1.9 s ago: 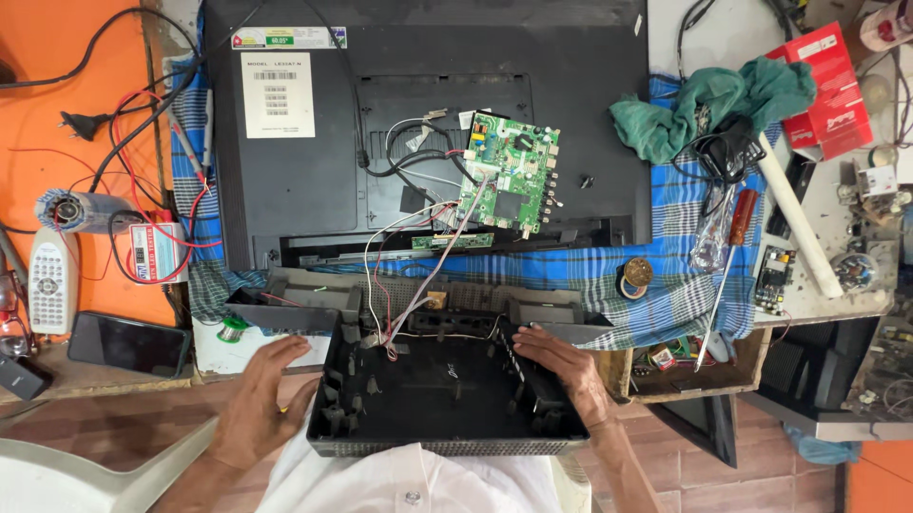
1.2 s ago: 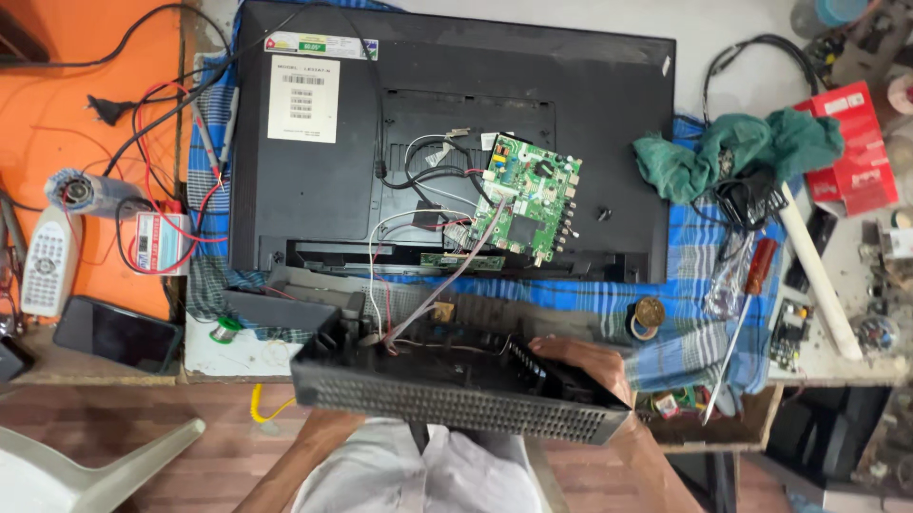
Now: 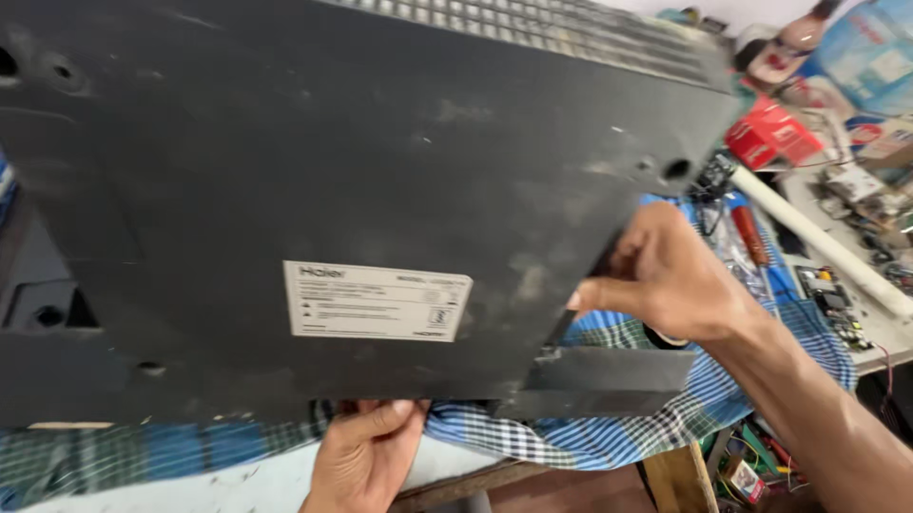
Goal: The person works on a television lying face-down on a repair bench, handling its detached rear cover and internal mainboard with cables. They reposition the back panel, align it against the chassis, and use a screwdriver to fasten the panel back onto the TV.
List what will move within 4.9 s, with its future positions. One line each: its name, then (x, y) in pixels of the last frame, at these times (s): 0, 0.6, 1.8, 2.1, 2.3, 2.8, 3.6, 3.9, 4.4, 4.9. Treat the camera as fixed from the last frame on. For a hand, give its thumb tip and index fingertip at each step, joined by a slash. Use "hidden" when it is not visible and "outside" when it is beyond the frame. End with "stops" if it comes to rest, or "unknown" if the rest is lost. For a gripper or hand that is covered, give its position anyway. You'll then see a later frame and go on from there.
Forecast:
dark grey TV rear cover: (374, 235) (373, 223) (448, 302) (429, 277) (412, 291) (398, 284) (415, 292) (413, 291) (393, 287) (400, 252)
left hand: (400, 405)/(371, 358) (403, 354)/(403, 331) (321, 326)/(208, 205) (259, 240)/(214, 229) (236, 265)/(93, 221) (596, 228)/(599, 216) (576, 257)/(597, 238) (578, 266)/(594, 241) (539, 253)/(540, 238) (521, 243)/(544, 238)
right hand: (580, 300)/(598, 295) (603, 285)/(570, 292) (630, 285)/(598, 282) (613, 239)/(587, 264) (603, 243)/(570, 259) (600, 252)/(570, 260) (612, 267)/(583, 266) (607, 260)/(582, 249) (599, 267)/(590, 236) (764, 295)/(774, 271)

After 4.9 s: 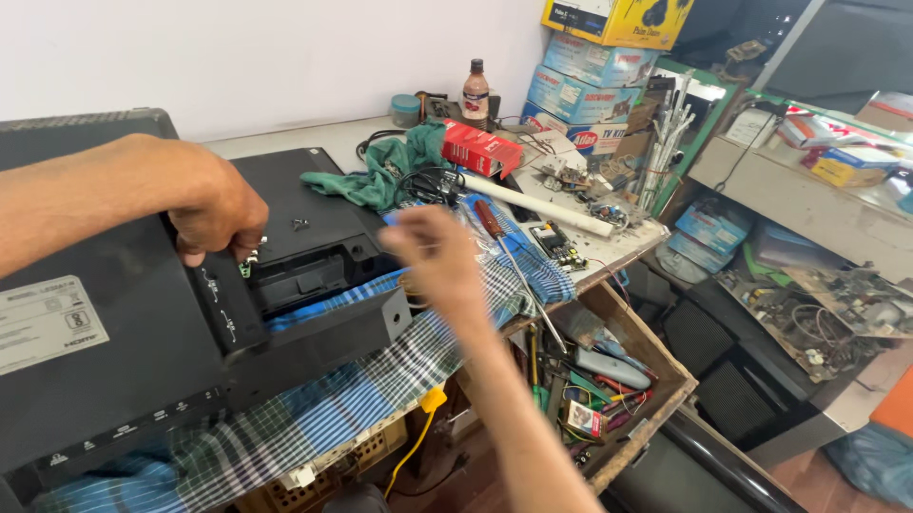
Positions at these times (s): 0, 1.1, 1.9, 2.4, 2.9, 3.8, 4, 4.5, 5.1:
dark grey TV rear cover: (36, 292) (31, 319) (34, 334) (37, 332) (45, 328) (41, 327) (44, 328) (36, 331) (43, 325)
left hand: (180, 258)/(239, 258) (191, 238)/(241, 263) (191, 242)/(252, 261) (195, 240)/(256, 260) (200, 237)/(259, 257) (188, 227)/(256, 257) stops
right hand: (394, 236)/(401, 219) (577, 217)/(584, 219) (225, 283)/(222, 271) (217, 281)/(214, 274) stops

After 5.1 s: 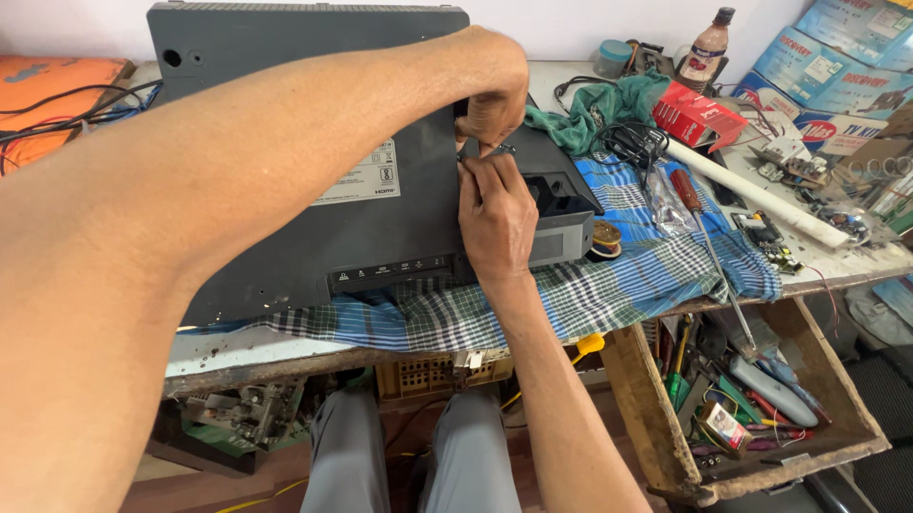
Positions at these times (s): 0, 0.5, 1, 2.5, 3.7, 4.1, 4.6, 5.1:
left hand: (446, 117)/(476, 157) (445, 119)/(481, 157) (445, 133)/(479, 163) (437, 143)/(453, 154) (443, 144)/(472, 153) (445, 146)/(480, 149) (443, 148)/(477, 150) (445, 146)/(473, 156)
right hand: (463, 168)/(469, 163) (467, 167)/(475, 161) (472, 176)/(476, 167) (476, 185)/(485, 180) (466, 177)/(470, 163) (465, 176)/(470, 165) (463, 171)/(471, 166) (461, 168)/(470, 163)

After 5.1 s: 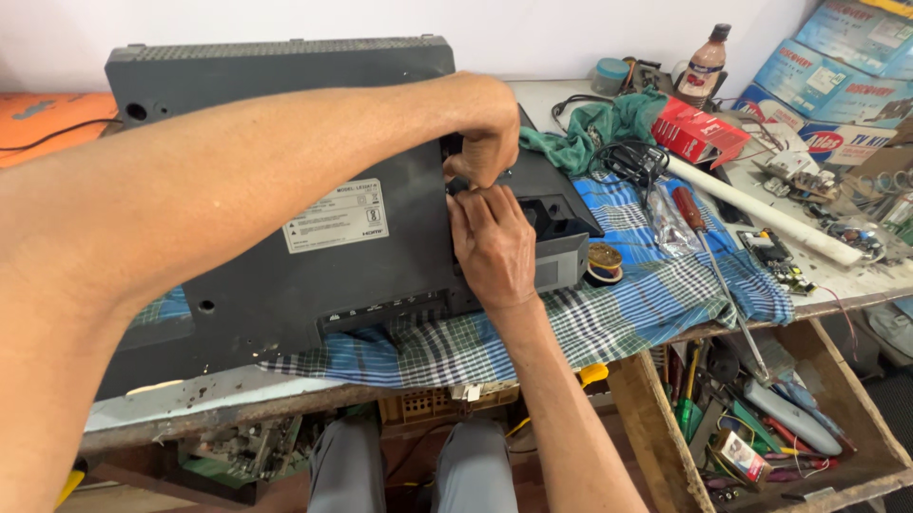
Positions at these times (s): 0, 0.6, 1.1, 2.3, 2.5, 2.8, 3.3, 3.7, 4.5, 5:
left hand: (435, 178)/(467, 185) (430, 177)/(463, 188) (429, 175)/(461, 191) (427, 163)/(455, 194) (426, 159)/(455, 192) (426, 162)/(459, 191) (432, 162)/(463, 195) (433, 151)/(466, 194) (431, 162)/(464, 187) (432, 154)/(465, 185)
right hand: (451, 201)/(460, 197) (450, 204)/(453, 193) (454, 204)/(455, 193) (475, 228)/(482, 226) (472, 235)/(477, 231) (470, 233)/(475, 228) (464, 207)/(466, 200) (460, 202)/(461, 193) (457, 203)/(462, 197) (454, 204)/(457, 191)

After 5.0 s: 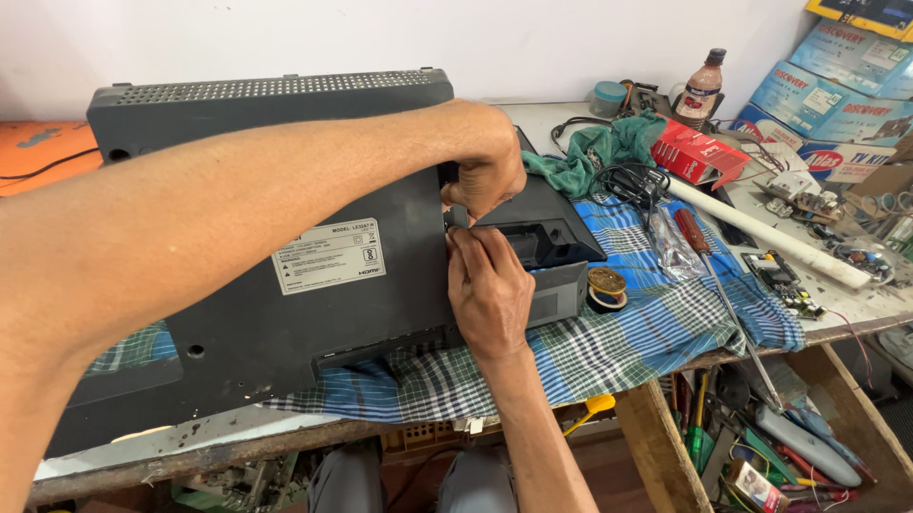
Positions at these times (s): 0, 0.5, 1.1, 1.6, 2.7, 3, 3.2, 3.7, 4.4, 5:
left hand: (431, 190)/(465, 218) (432, 183)/(458, 220) (432, 185)/(458, 219) (433, 180)/(460, 219) (435, 176)/(460, 216) (434, 179)/(460, 217) (434, 176)/(460, 219) (434, 177)/(461, 215) (431, 178)/(457, 218) (436, 212)/(452, 225)
right hand: (454, 242)/(456, 229) (451, 241)/(456, 228) (449, 239)/(455, 229) (447, 235)/(455, 231) (449, 235)/(455, 230) (447, 236)/(452, 230) (448, 237)/(451, 228) (448, 235)/(450, 224) (444, 235)/(450, 224) (677, 224)/(678, 214)

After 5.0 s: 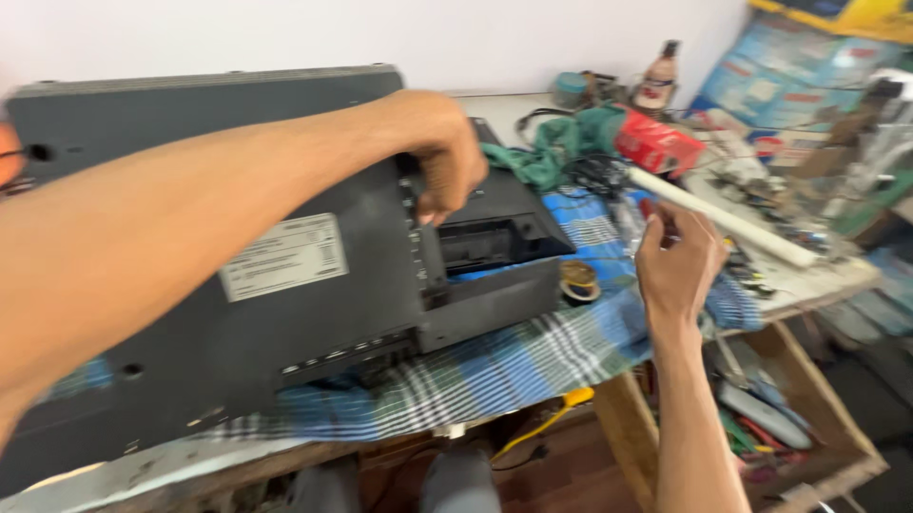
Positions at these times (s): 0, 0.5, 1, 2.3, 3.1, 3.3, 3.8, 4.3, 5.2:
long red-handled screwdriver: (649, 211) (675, 254) (712, 241) (665, 392) (635, 372) (632, 366) (623, 351) (604, 386) (589, 368)
left hand: (413, 214)/(430, 227) (419, 223)/(424, 222) (422, 221)/(430, 217) (429, 224)/(425, 202) (428, 221)/(419, 202) (427, 220)/(419, 202) (426, 221)/(423, 205) (428, 222)/(434, 211) (427, 218)/(433, 214)
right hand: (655, 217)/(655, 207) (653, 215)/(663, 217) (691, 202)/(719, 186) (713, 442)/(758, 390) (647, 414)/(715, 358) (651, 420)/(717, 358) (625, 409)/(676, 373) (609, 426)/(705, 323) (649, 415)/(764, 306)

